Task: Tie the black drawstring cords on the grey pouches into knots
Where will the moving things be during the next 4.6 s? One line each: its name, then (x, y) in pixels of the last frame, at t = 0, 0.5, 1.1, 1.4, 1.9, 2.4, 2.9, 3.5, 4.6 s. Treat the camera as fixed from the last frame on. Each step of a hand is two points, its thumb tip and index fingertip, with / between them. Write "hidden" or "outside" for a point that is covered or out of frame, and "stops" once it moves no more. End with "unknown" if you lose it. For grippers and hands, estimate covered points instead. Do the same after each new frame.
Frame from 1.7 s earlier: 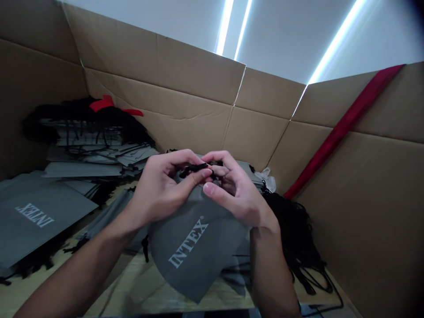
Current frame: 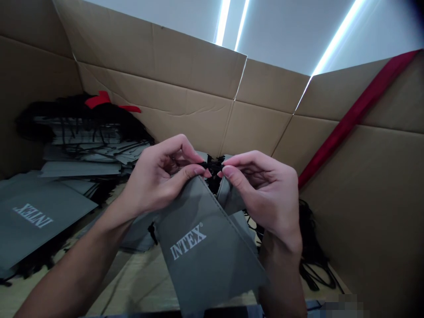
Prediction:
grey INTEX drawstring pouch: (205, 247) (204, 239) (207, 216) (195, 210) (212, 231) (222, 233) (205, 248) (218, 219) (201, 219)
grey INTEX drawstring pouch: (232, 199) (229, 196) (262, 232) (243, 226) (233, 199) (236, 208) (239, 219) (243, 219) (240, 210)
left hand: (208, 168)/(200, 166) (208, 168)/(202, 167) (210, 166)/(202, 162) (207, 172)/(208, 166) (202, 168)/(193, 156) (216, 180)/(209, 191) (214, 188)/(208, 203) (203, 173)/(209, 179) (211, 174)/(218, 167)
right hand: (222, 169)/(223, 169) (218, 168)/(218, 168) (236, 161)/(228, 169) (208, 188)/(201, 158) (211, 170)/(208, 159) (206, 177)/(211, 172) (212, 193)/(215, 181) (207, 191)/(199, 163) (222, 171)/(223, 167)

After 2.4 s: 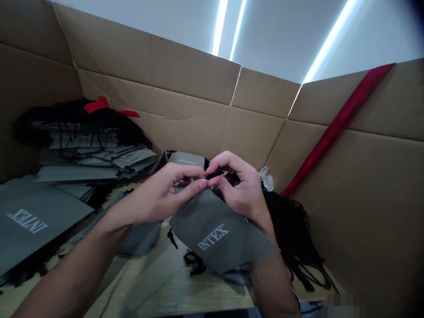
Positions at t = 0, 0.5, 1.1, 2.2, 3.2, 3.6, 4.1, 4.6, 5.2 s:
grey INTEX drawstring pouch: (217, 233) (200, 247) (213, 220) (197, 220) (204, 207) (199, 226) (204, 219) (202, 227) (194, 229)
grey INTEX drawstring pouch: (230, 208) (232, 219) (238, 220) (234, 211) (236, 214) hidden hidden hidden (239, 222)
left hand: (212, 182)/(205, 193) (209, 189)/(203, 204) (198, 175)/(204, 181) (207, 176)/(213, 170) (208, 175)/(206, 170) (205, 180)/(208, 182) (202, 188)/(208, 189) (203, 188)/(209, 186) (207, 185)/(206, 174)
right hand: (201, 179)/(206, 175) (206, 194)/(210, 183) (203, 193)/(195, 166) (217, 174)/(217, 170) (217, 174)/(213, 173) (218, 181)/(213, 180) (216, 185)/(212, 184) (215, 184)/(212, 181) (218, 178)/(216, 178)

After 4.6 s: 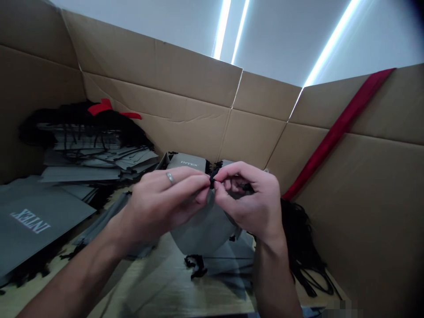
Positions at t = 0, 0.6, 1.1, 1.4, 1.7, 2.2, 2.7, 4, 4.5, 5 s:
grey INTEX drawstring pouch: (204, 230) (196, 231) (207, 223) (205, 232) (197, 261) (214, 246) (212, 238) (225, 241) (226, 242) (223, 240)
grey INTEX drawstring pouch: hidden (241, 224) (239, 227) (238, 229) (234, 229) (239, 210) (237, 208) (236, 210) (232, 198) hidden
left hand: (205, 190)/(211, 189) (210, 187)/(209, 176) (210, 189)/(215, 196) (210, 194)/(214, 200) (208, 199)/(213, 202) (208, 183)/(211, 187) (207, 182)/(209, 191) (202, 184)/(207, 192) (198, 172)/(205, 180) (204, 179)/(210, 184)
right hand: (217, 187)/(214, 183) (220, 181)/(219, 181) (207, 203)/(210, 180) (209, 210)/(218, 194) (212, 210)/(220, 190) (216, 188)/(221, 179) (222, 177)/(222, 180) (220, 174)/(221, 179) (226, 170)/(231, 172) (217, 181)/(215, 178)

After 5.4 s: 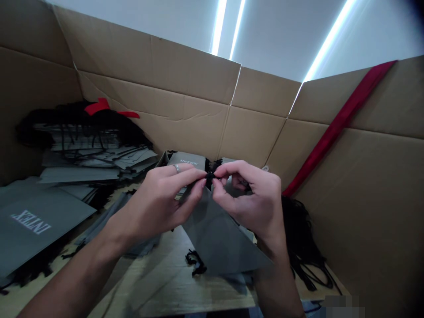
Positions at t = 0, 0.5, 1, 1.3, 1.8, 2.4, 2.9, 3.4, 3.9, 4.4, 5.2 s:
grey INTEX drawstring pouch: (220, 237) (229, 251) (221, 258) (219, 246) (202, 248) (206, 252) (212, 239) (219, 248) (221, 243) (213, 256) (203, 270)
grey INTEX drawstring pouch: hidden hidden (229, 218) (233, 206) (239, 233) (239, 221) (236, 220) (236, 215) (232, 211) (229, 226) (238, 235)
left hand: (203, 181)/(211, 179) (204, 184)/(211, 186) (205, 184)/(205, 178) (215, 181)/(210, 190) (214, 196)/(210, 209) (207, 184)/(205, 197) (213, 188)/(213, 181) (208, 190)/(208, 186) (220, 190)/(212, 177) (225, 199)/(207, 187) (223, 196)/(214, 205)
right hand: (219, 182)/(215, 179) (218, 186)/(215, 182) (214, 183)/(216, 178) (220, 180)/(225, 171) (206, 213)/(213, 194) (220, 180)/(219, 176) (215, 178)/(214, 181) (206, 187)/(215, 183) (211, 181)/(219, 171) (211, 183)/(219, 176) (203, 210)/(211, 188)

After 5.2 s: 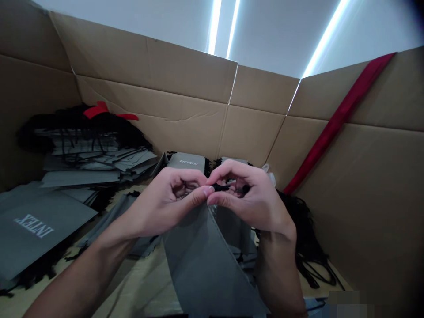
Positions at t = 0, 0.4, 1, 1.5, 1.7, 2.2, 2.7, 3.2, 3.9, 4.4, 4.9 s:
grey INTEX drawstring pouch: (202, 269) (194, 270) (201, 257) (213, 252) (212, 237) (218, 239) (220, 251) (223, 264) (215, 263) (209, 268) (208, 260)
grey INTEX drawstring pouch: (236, 234) (226, 243) (229, 214) (226, 206) (226, 209) (225, 211) (225, 224) (224, 229) (226, 230) (222, 228) (229, 222)
left hand: (221, 195)/(213, 204) (216, 196)/(196, 221) (209, 176)/(200, 197) (208, 177)/(203, 196) (206, 180)/(201, 198) (206, 181)/(211, 177) (199, 195)/(205, 198) (198, 193)/(199, 194) (202, 191)/(205, 186) (201, 193)/(201, 193) (219, 185)/(216, 192)
right hand: (201, 210)/(209, 188) (209, 216)/(216, 193) (203, 193)/(207, 165) (208, 176)/(218, 170) (212, 178)/(212, 173) (217, 184)/(213, 178) (213, 189)/(207, 188) (213, 196)/(210, 191) (214, 192)/(212, 184) (213, 193)/(210, 187) (219, 182)/(221, 177)

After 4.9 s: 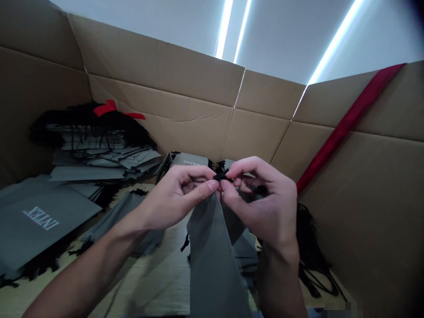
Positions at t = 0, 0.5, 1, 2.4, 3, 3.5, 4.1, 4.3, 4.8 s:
grey INTEX drawstring pouch: (213, 261) (206, 263) (204, 241) (208, 240) (194, 261) (192, 257) (189, 277) (198, 272) (206, 256)
grey INTEX drawstring pouch: (235, 224) (241, 230) (239, 230) (244, 237) (241, 247) (241, 249) (240, 261) (240, 252) (241, 235)
left hand: (226, 187)/(222, 194) (220, 187)/(219, 201) (219, 190)/(221, 187) (218, 194)/(220, 202) (213, 197)/(201, 215) (219, 198)/(212, 212) (220, 204)/(210, 227) (218, 199)/(207, 221) (219, 194)/(211, 212)
right hand: (226, 183)/(228, 179) (227, 184)/(224, 180) (226, 185)/(225, 187) (211, 209)/(216, 188) (212, 208)/(222, 191) (209, 208)/(216, 192) (228, 208)/(224, 194) (217, 217)/(216, 185) (210, 194)/(218, 182)

